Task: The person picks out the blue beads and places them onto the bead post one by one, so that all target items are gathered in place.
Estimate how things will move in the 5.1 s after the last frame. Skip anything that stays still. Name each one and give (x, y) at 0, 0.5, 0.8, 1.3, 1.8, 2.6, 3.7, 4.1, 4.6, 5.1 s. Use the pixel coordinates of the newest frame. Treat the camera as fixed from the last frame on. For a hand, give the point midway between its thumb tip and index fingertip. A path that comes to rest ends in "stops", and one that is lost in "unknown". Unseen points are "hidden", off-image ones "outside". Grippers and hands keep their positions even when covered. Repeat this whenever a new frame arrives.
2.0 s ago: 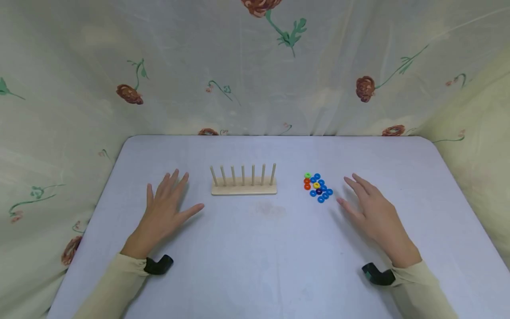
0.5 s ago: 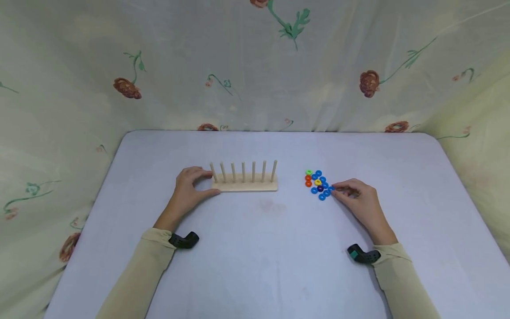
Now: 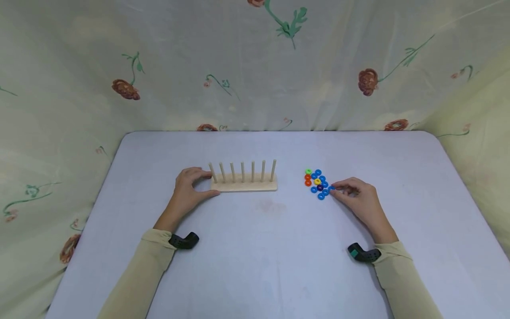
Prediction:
blue bead: (331, 188) (332, 187) (327, 185) (309, 176) (277, 165) (228, 163) (211, 163) (216, 183) stops
right hand: (333, 187) (332, 186) (330, 184) (311, 175) (280, 166) (233, 163) (216, 163) (217, 161) (226, 160) (271, 155)

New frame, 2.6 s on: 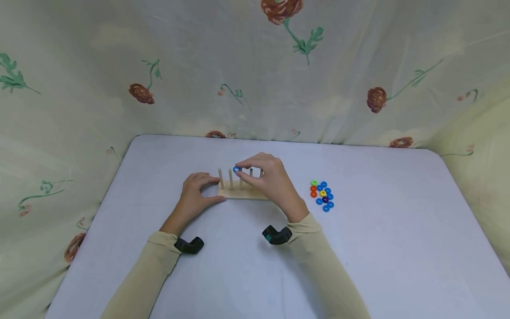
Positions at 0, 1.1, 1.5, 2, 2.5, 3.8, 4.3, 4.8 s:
blue bead: (237, 169) (219, 169) (223, 189) stops
right hand: (243, 170) (226, 169) (227, 168) (236, 167) (281, 164) (331, 203) stops

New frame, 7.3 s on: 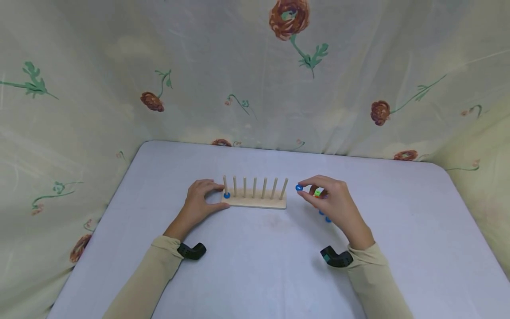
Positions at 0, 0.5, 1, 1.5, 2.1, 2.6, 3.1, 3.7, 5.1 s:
blue bead: (299, 188) (280, 183) (256, 179) (234, 178) (226, 177) (225, 177) (225, 177) (224, 176) (226, 194)
right hand: (301, 188) (282, 184) (261, 179) (240, 178) (233, 176) (231, 176) (231, 176) (231, 175) (248, 171)

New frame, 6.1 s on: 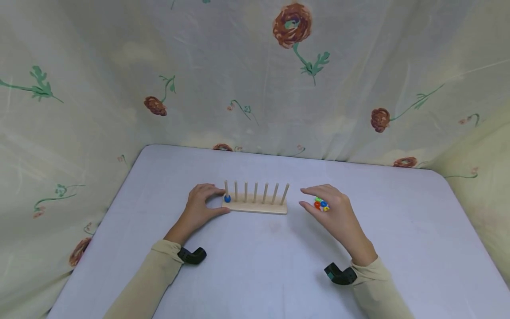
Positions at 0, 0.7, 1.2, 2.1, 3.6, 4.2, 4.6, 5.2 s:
blue bead: hidden hidden (329, 224) (329, 223) (327, 214) (306, 199) (290, 191) (261, 184)
right hand: (303, 196) (326, 215) (328, 221) (329, 221) (327, 212) (307, 198) (291, 191) (263, 184)

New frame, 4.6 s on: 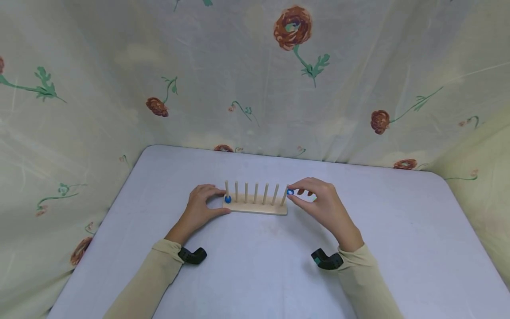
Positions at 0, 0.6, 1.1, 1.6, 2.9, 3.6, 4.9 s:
blue bead: (290, 192) (262, 185) (239, 183) (227, 182) (228, 197) stops
right hand: (291, 191) (264, 184) (244, 182) (233, 181) (231, 180) (239, 176) (319, 184)

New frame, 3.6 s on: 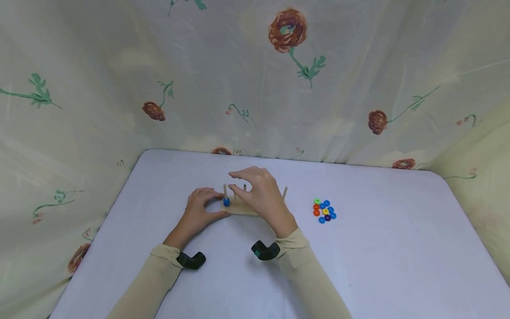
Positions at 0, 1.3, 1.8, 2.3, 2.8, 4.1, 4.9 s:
blue bead: (333, 215) (333, 215) (333, 215) (333, 215) (332, 214) (331, 209) (317, 196)
right hand: (237, 179) (317, 186) (331, 201) (335, 212) (333, 212) (332, 207) (317, 195)

